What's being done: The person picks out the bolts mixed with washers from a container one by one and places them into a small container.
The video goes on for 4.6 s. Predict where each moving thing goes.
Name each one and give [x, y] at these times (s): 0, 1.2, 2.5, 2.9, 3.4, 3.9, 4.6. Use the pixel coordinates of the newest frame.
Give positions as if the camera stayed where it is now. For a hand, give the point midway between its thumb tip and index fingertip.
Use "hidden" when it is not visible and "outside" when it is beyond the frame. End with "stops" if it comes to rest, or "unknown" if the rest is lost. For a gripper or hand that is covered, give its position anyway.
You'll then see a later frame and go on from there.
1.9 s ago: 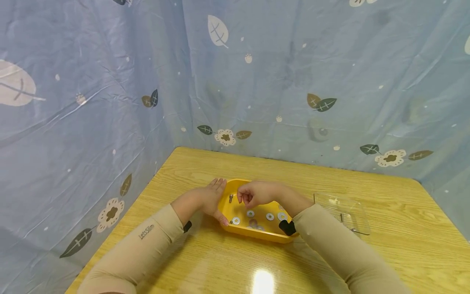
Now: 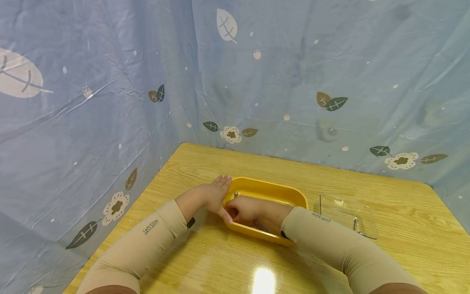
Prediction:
small silver bolt: hidden [245, 193] [327, 188] [343, 192] [347, 197] [331, 224] [331, 224]
right hand: [230, 221] [245, 196] [329, 191] [345, 196] [349, 200] [344, 199] [314, 180]

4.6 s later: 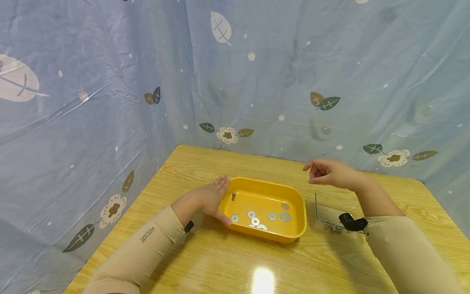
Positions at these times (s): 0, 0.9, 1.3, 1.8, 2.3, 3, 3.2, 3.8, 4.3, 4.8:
small silver bolt: [234, 196] [234, 196] [234, 196] [234, 196] [230, 198] [231, 198] [230, 198] [232, 197] [236, 195] [258, 184]
right hand: [308, 178] [245, 178] [234, 188] [235, 199] [235, 201] [232, 202] [232, 201] [232, 202] [237, 201] [258, 189]

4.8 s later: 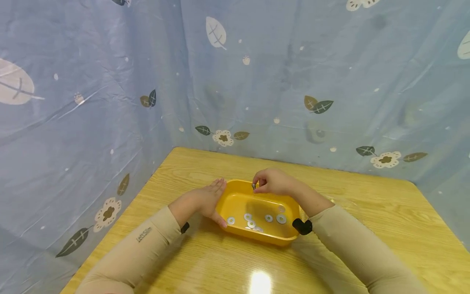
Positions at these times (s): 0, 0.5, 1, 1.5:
small silver bolt: [254, 185] [299, 181] [336, 194] [331, 215]
right hand: [254, 190] [301, 185] [338, 199] [339, 205]

